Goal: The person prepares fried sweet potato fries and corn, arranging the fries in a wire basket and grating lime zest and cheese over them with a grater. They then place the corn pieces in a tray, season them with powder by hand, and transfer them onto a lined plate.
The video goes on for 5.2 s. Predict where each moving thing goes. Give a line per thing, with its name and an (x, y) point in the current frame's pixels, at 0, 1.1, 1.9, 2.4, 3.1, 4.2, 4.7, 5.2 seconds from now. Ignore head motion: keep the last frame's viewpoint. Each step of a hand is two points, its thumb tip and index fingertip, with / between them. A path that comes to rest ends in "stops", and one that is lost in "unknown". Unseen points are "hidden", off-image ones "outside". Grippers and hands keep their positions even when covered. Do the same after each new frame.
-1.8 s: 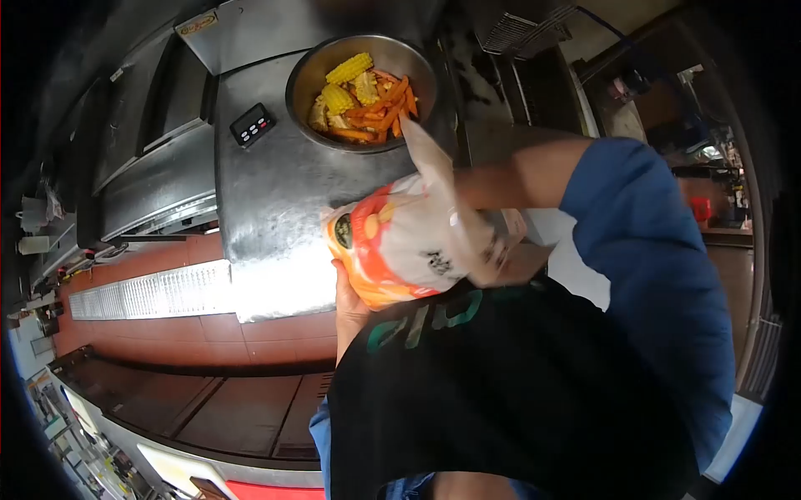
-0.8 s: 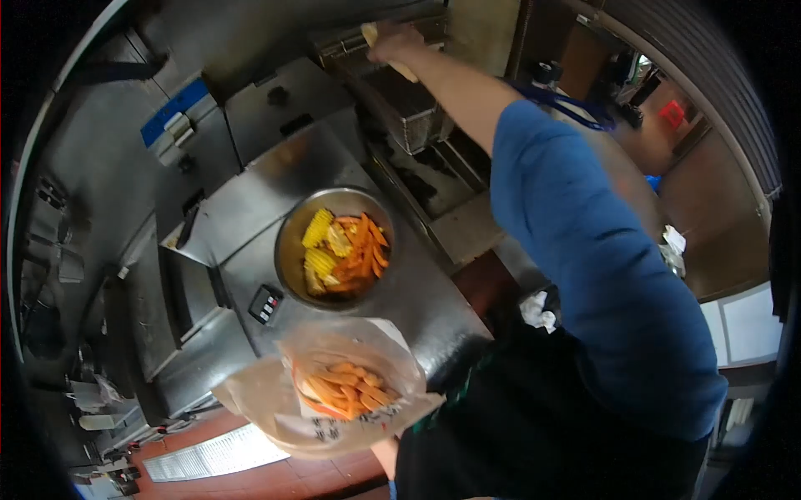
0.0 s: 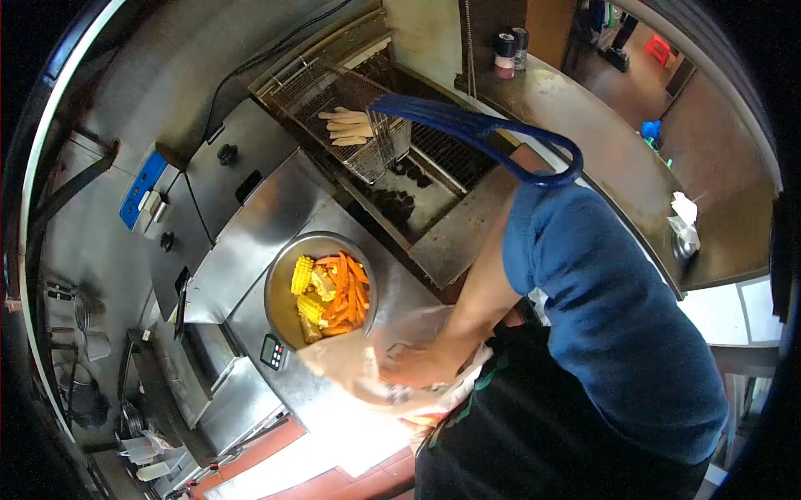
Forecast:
orange and white plastic fries bag: (388, 372) (437, 359) (408, 380) (380, 407) (371, 398) (434, 347) hidden hidden
handful of pale frozen fries: hidden hidden (372, 390) (298, 128) (323, 102) hidden hidden hidden
handful of pale frozen fries: hidden hidden hidden hidden hidden hidden (357, 402) (287, 88)
left hand: (381, 392)/(392, 376) (401, 386)/(411, 372) (393, 445)/(392, 424) (378, 457)/(377, 429) (371, 438)/(375, 414) (373, 420)/(389, 387) unknown
right hand: (415, 404)/(401, 397) (395, 375)/(380, 370) (346, 392)/(321, 385) (265, 113)/(264, 97) (302, 94)/(310, 72) (377, 345)/(374, 338) (372, 424)/(360, 412) (285, 109)/(288, 92)

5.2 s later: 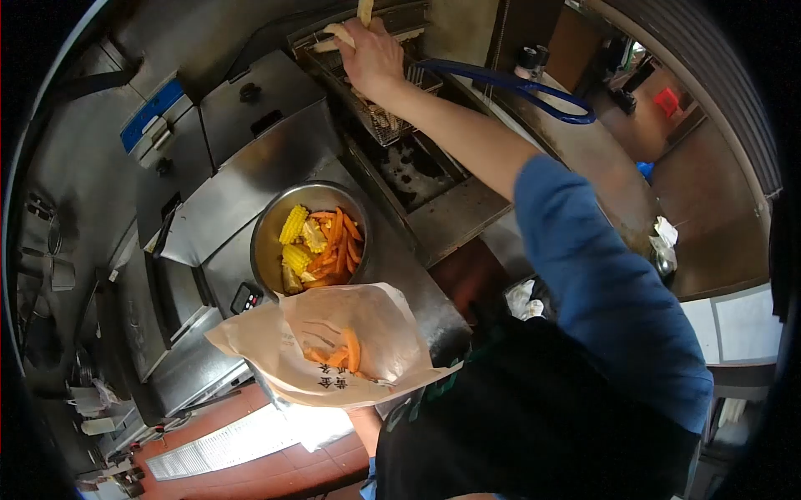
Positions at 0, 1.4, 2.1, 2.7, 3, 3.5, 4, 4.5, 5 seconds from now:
orange and white plastic fries bag: hidden (379, 360) (368, 361) (349, 358) (369, 401) outside outside outside hidden
fryer basket with blue handle: (390, 110) (390, 110) (392, 150) hidden hidden hidden hidden hidden hidden
right hand: (341, 47)/(347, 34) (462, 65)/(423, 81) (473, 187)/(446, 190) (422, 341)/(411, 327) (421, 422)/(408, 412) (571, 497)/(562, 499) outside unknown

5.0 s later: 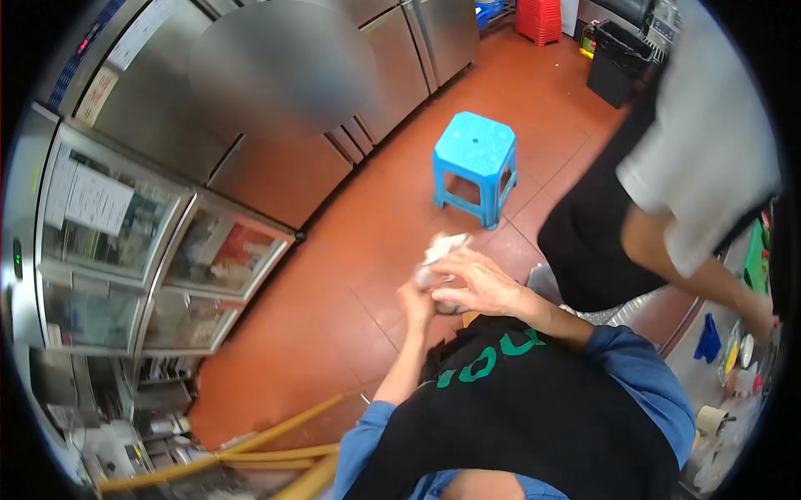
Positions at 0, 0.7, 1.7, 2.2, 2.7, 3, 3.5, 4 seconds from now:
orange and white plastic fries bag: (441, 256) (322, 217) outside hidden hidden hidden hidden hidden
left hand: (433, 282)/(419, 274) (319, 209)/(320, 221) outside (390, 41)/(391, 47) unknown
right hand: (440, 291)/(438, 269) (262, 25)/(280, 15) outside outside unknown

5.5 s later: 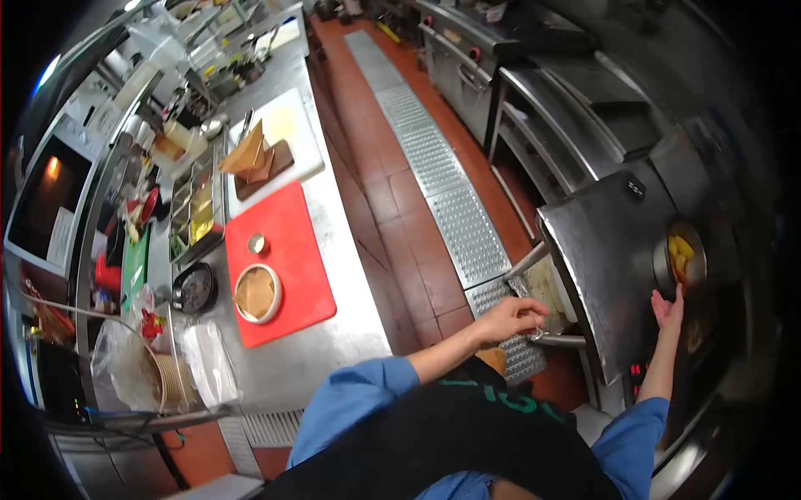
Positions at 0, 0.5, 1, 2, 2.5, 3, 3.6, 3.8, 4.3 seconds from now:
steel mixing bowl of corn and fries: (680, 260) (671, 269) (422, 89) (268, 104) (261, 108) stops
metal tongs: hidden hidden (228, 106) (228, 154) (225, 89) (255, 58) (260, 68) (260, 70) (267, 64)
left hand: (538, 316)/(542, 311) (449, 233)/(455, 236) (406, 113)/(396, 110) (285, 107)/(285, 111) (277, 104)/(276, 111) (294, 111)/(295, 115) (271, 174)/(272, 182) (261, 166)/(263, 182) (247, 174)/(249, 189)
right hand: (675, 282)/(659, 293) (667, 299)/(666, 296) (458, 114)/(460, 118) (229, 137)/(217, 149) (232, 81)/(227, 91) (265, 64)/(274, 65) (280, 70)/(280, 77) (282, 70)/(280, 78) (287, 63)/(282, 72)

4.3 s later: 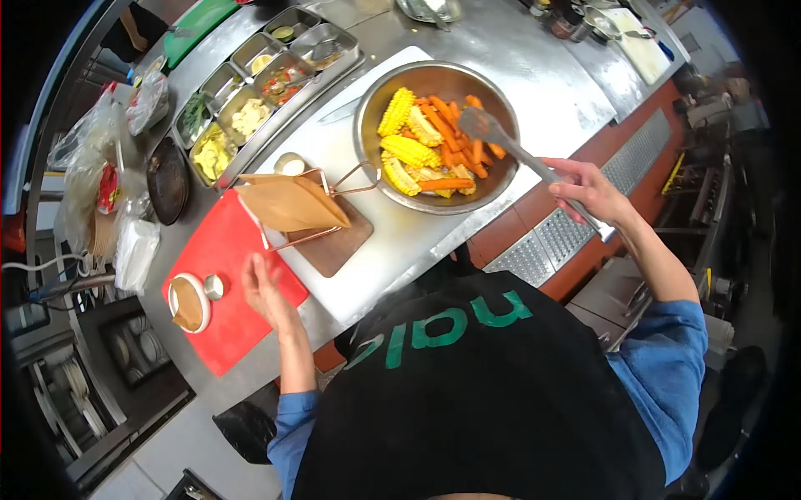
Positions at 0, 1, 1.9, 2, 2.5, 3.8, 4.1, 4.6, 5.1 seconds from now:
metal tongs: (532, 165) (450, 118) (508, 140) (508, 134) (300, 196) (529, 141) (519, 142) (506, 117) (355, 216)
bunch of fried sweet potato fries: hidden hidden (458, 125) (463, 112) (240, 160) (282, 212) (282, 212) (282, 212) hidden
bunch of fried sweet potato fries: hidden hidden hidden hidden hidden (461, 142) (464, 139) (462, 112) (281, 202)
left hand: (260, 251)/(256, 247) (258, 195)/(254, 193) (258, 195)/(257, 194) (258, 194)/(258, 194) (255, 198)/(253, 202) (237, 196)/(246, 191) (212, 194)/(241, 189) (209, 203)/(237, 195) (244, 193)/(251, 185)
right hand: (556, 189)/(541, 163) (500, 170)/(483, 112) (537, 167)/(521, 138) (546, 171)/(529, 136) (359, 235)/(328, 191) (559, 166)/(544, 136) (542, 163)/(527, 143) (568, 172)/(547, 134) (407, 236)/(366, 199)

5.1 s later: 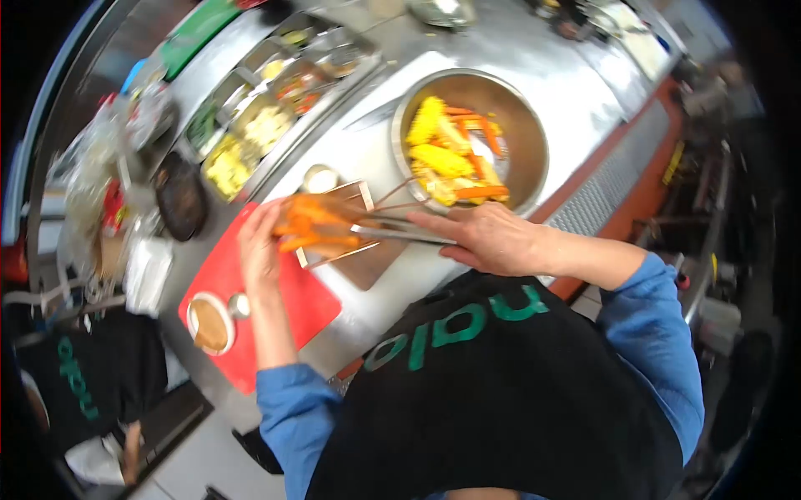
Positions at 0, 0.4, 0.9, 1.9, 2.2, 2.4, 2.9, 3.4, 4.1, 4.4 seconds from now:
metal tongs: (400, 229) (553, 165) (527, 132) (529, 143) (543, 137) (410, 177) (427, 215) (506, 111) (436, 154) (425, 209)
bunch of fried sweet potato fries: hidden (479, 146) (474, 118) (330, 217) hidden hidden hidden hidden hidden hidden
fried sweet potato fry: hidden hidden hidden (493, 137) (490, 123) (323, 176) (334, 214) hidden hidden hidden
bunch of fried sweet potato fries: hidden (461, 114) (461, 114) (461, 114) (461, 114) (461, 114) (461, 114) (461, 112) (340, 153) (325, 208)
long fried sweet potato fry: (481, 192) (481, 192) (481, 192) (481, 192) (481, 192) (481, 192) (481, 192) (481, 192) (481, 192) (447, 187)
right hand: (459, 247)/(418, 212) (570, 180)/(552, 151) (568, 176)/(545, 139) (561, 172)/(542, 137) (575, 173)/(554, 133) (510, 220)/(468, 170) (495, 234)/(455, 191) (543, 116)/(513, 96) (516, 183)/(473, 139) (498, 212)/(453, 178)

